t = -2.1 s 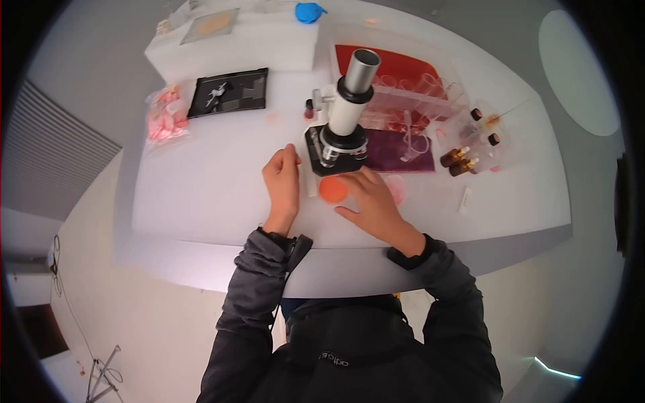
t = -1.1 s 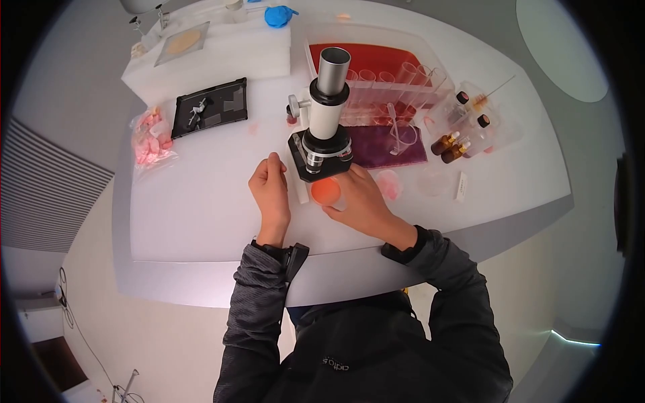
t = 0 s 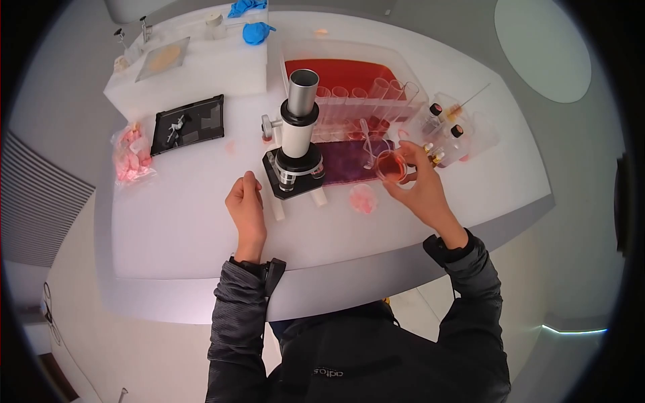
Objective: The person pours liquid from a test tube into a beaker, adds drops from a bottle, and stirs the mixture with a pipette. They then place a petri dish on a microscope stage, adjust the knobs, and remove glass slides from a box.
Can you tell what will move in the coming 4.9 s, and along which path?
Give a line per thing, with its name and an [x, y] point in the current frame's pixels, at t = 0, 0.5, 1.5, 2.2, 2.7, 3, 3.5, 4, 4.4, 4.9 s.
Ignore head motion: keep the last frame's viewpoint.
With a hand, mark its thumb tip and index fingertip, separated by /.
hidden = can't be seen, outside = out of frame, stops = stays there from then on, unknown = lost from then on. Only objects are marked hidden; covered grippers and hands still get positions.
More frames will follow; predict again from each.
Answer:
small clear plastic cup: [391, 167] [398, 154] [373, 172] [392, 154] [399, 144] [397, 143] [390, 144] [385, 143] stops
right hand: [387, 184]/[403, 144] [394, 168]/[408, 132] [370, 188]/[383, 153] [387, 171]/[402, 138] [395, 158]/[407, 126] [395, 156]/[403, 124] [399, 154]/[393, 124] [390, 153]/[377, 127] [391, 152]/[379, 129] [397, 154]/[384, 125]

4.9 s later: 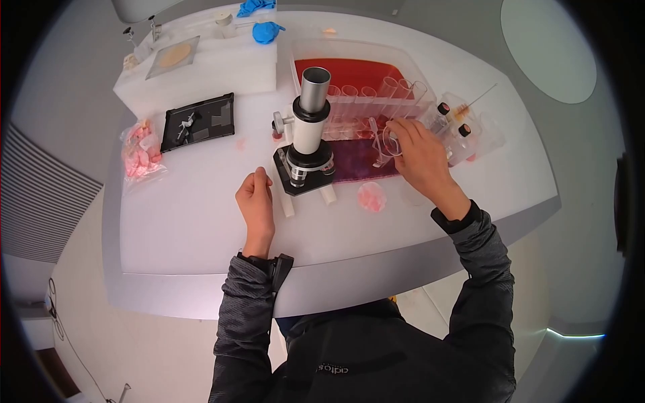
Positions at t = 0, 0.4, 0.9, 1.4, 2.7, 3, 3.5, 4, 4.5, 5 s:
small clear plastic cup: [393, 143] [393, 143] [393, 144] [403, 149] [376, 195] [376, 195] [374, 201] [367, 204] stops
right hand: [406, 152]/[393, 123] [406, 148]/[392, 125] [407, 148]/[393, 125] [402, 166]/[412, 134] [374, 207]/[384, 179] [374, 208]/[383, 181] [372, 214]/[378, 185] [366, 218]/[370, 190] [386, 174]/[390, 160] [374, 132]/[378, 120]

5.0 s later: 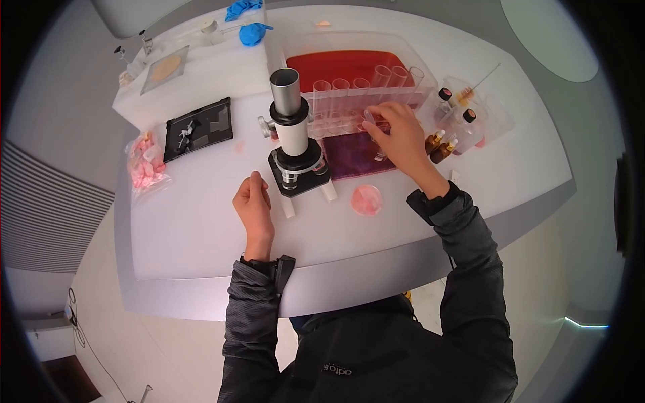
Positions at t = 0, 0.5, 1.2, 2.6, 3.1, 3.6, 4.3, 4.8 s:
clear plastic pipette: [373, 123] [389, 129] [399, 125] [391, 153] [394, 128] [401, 130] [416, 139] [428, 141]
right hand: [370, 124]/[373, 112] [390, 115]/[390, 108] [413, 107]/[413, 101] [399, 162]/[401, 156] [406, 111]/[407, 106] [413, 119]/[413, 114] [438, 138]/[434, 129] [454, 143]/[450, 135]

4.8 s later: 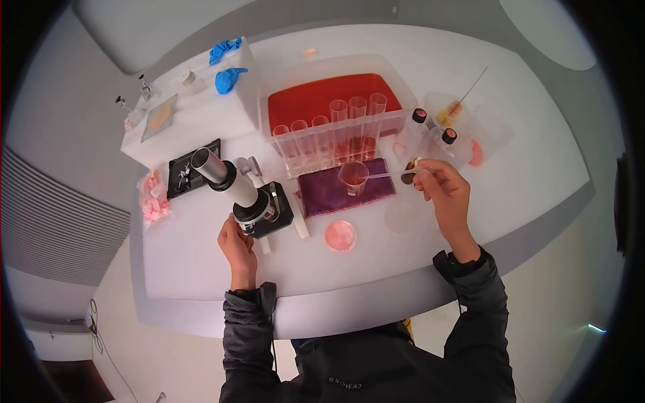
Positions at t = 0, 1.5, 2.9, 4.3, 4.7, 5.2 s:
clear plastic pipette: [393, 174] [422, 218] [405, 241] hidden hidden hidden
right hand: [420, 175]/[416, 165] [439, 219]/[436, 211] [424, 245]/[426, 232] [414, 223]/[418, 218] [375, 205]/[380, 171] [347, 193]/[360, 155]

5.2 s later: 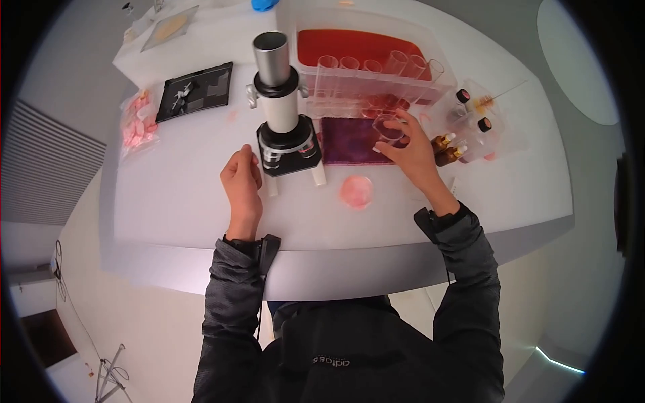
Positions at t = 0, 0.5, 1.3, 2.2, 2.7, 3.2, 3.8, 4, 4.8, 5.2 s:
clear beaker with white label: [389, 130] [387, 172] [381, 188] [368, 188] [368, 188] [372, 188] [397, 131] [392, 130] stops
right hand: [379, 147]/[398, 113] [386, 187]/[396, 141] [387, 200]/[374, 172] [381, 199]/[370, 176] [382, 196]/[365, 171] [380, 201]/[371, 171] [384, 145]/[395, 119] [381, 143]/[393, 120] [367, 209]/[368, 164] [358, 207]/[360, 161]

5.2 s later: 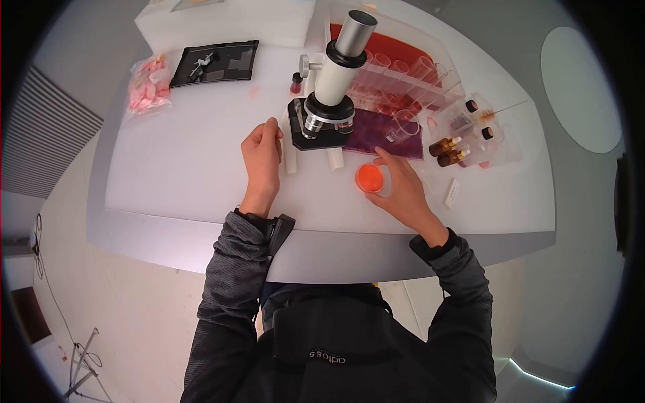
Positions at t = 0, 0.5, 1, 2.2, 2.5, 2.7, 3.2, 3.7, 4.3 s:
small clear plastic cup: [371, 178] [369, 182] [328, 180] [314, 162] stops
right hand: [372, 194]/[380, 150] [369, 196]/[376, 163] [331, 194]/[334, 167] [338, 166]/[347, 149] [334, 161]/[343, 149] [334, 162]/[343, 150] [342, 165]/[351, 156] [370, 106]/[376, 91] [364, 130]/[368, 103]

